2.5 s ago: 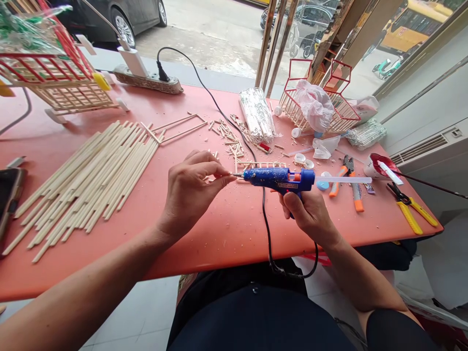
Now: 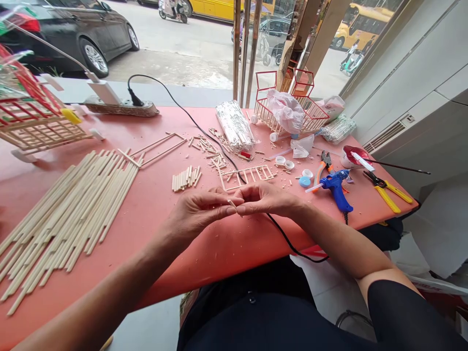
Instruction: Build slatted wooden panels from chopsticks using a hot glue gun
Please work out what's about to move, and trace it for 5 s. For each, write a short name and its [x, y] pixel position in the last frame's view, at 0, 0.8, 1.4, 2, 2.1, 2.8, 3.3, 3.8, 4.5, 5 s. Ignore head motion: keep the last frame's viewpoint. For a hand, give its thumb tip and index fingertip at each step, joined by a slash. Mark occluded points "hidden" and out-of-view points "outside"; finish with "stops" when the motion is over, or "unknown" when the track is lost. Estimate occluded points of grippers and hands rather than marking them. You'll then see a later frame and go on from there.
short wooden stick piece: [232, 203] [264, 155] [263, 156] [237, 176] [237, 178] [234, 182] [234, 182] [233, 184] hidden hidden
left hand: [244, 209]/[241, 204] [226, 178]/[218, 186] [234, 174]/[224, 179] [226, 176]/[224, 187] [227, 177]/[225, 188] [232, 179]/[225, 190] [233, 179]/[226, 191] [232, 182]/[228, 192] stops
right hand: [234, 220]/[239, 213] [262, 159]/[269, 160] [256, 162]/[262, 163] [235, 182]/[238, 184] [235, 183]/[238, 185] [234, 185]/[236, 191] [236, 186]/[238, 192] [237, 187]/[239, 193] [236, 188]/[239, 192] [234, 184]/[235, 190]

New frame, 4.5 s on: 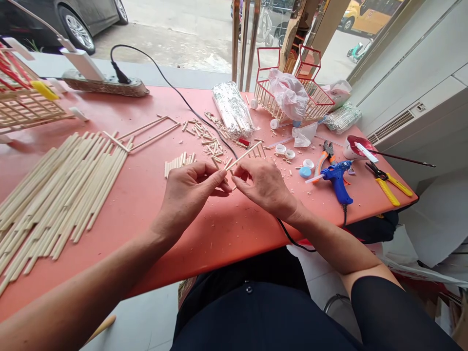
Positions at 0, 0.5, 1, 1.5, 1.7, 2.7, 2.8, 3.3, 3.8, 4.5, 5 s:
left hand: [230, 172]/[226, 182] [231, 170]/[226, 182] [231, 171]/[226, 183] [227, 166]/[221, 177] [221, 164]/[218, 174] [233, 176]/[227, 178] [233, 176]/[227, 178] [232, 179]/[228, 181] stops
right hand: [234, 177]/[237, 181] [232, 172]/[233, 179] [232, 173]/[235, 179] [251, 152]/[251, 159] [277, 135]/[278, 133] [265, 150]/[266, 166] [264, 151]/[266, 167] [264, 151]/[265, 168] [266, 150]/[266, 169] [268, 151]/[266, 170] [271, 150]/[267, 169]

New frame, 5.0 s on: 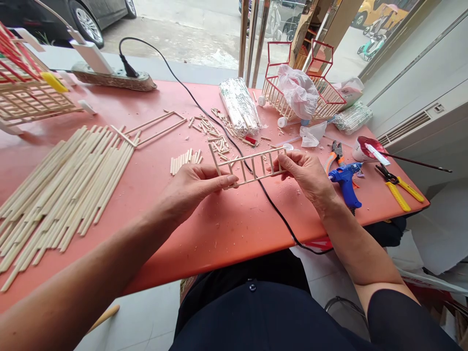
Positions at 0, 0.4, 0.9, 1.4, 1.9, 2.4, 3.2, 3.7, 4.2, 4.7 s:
left hand: [240, 177]/[235, 181] [241, 176]/[234, 169] [237, 168]/[227, 175] [234, 170]/[227, 177] [232, 170]/[228, 175] [237, 172]/[231, 168] [237, 171]/[232, 173] [236, 170]/[232, 176] [237, 171]/[233, 176] [240, 180]/[233, 182]

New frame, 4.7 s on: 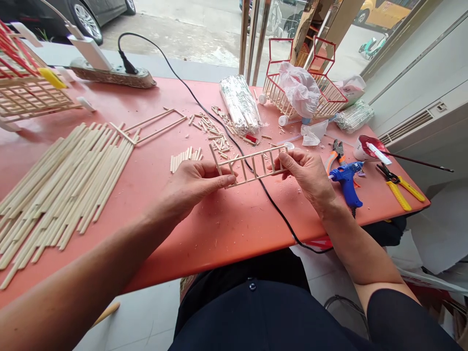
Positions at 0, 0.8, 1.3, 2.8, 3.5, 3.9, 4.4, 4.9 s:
ladder-like wooden slatted panel: [253, 167] [253, 166] [256, 164] [259, 164] [251, 169] [234, 156] [239, 153] [240, 152]
left hand: [240, 178]/[233, 181] [241, 179]/[236, 180] [238, 169]/[232, 169] [225, 165]/[223, 173] [229, 161]/[223, 172] [210, 145]/[207, 157] [210, 150]/[208, 158] [208, 147]/[207, 156]
right hand: [278, 148]/[275, 166] [277, 149]/[274, 166] [280, 147]/[277, 164] [285, 150]/[278, 163] [272, 151]/[269, 165] [253, 137]/[254, 153] [259, 138]/[256, 154] [261, 135]/[259, 155]

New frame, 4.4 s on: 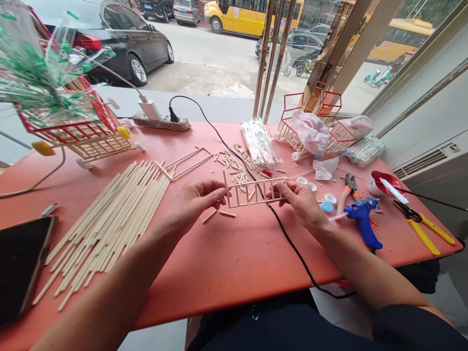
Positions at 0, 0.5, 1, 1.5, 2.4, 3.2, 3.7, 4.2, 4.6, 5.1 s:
left hand: [233, 191]/[229, 195] [231, 188]/[228, 194] [215, 174]/[214, 175] [221, 180]/[220, 179] [233, 188]/[226, 195] [233, 191]/[228, 199] [230, 186]/[224, 194] [225, 184]/[227, 183] [222, 185]/[226, 183] [237, 191]/[232, 188]
right hand: [275, 180]/[271, 191] [277, 179]/[273, 192] [276, 179]/[272, 191] [277, 180]/[272, 190] [277, 182]/[272, 192] [277, 182]/[273, 193] [277, 186]/[270, 190] [279, 196]/[270, 188] [281, 200]/[269, 194] [279, 181]/[273, 192]

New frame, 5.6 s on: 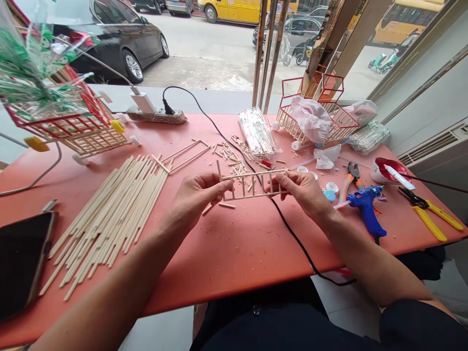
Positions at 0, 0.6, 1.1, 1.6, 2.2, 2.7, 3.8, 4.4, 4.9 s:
left hand: [237, 180]/[231, 190] [239, 182]/[231, 180] [239, 182]/[230, 180] [237, 182]/[230, 181] [238, 182]/[231, 181] [228, 170]/[223, 172] [243, 192]/[234, 197] [239, 182]/[232, 192] [231, 179]/[229, 191]

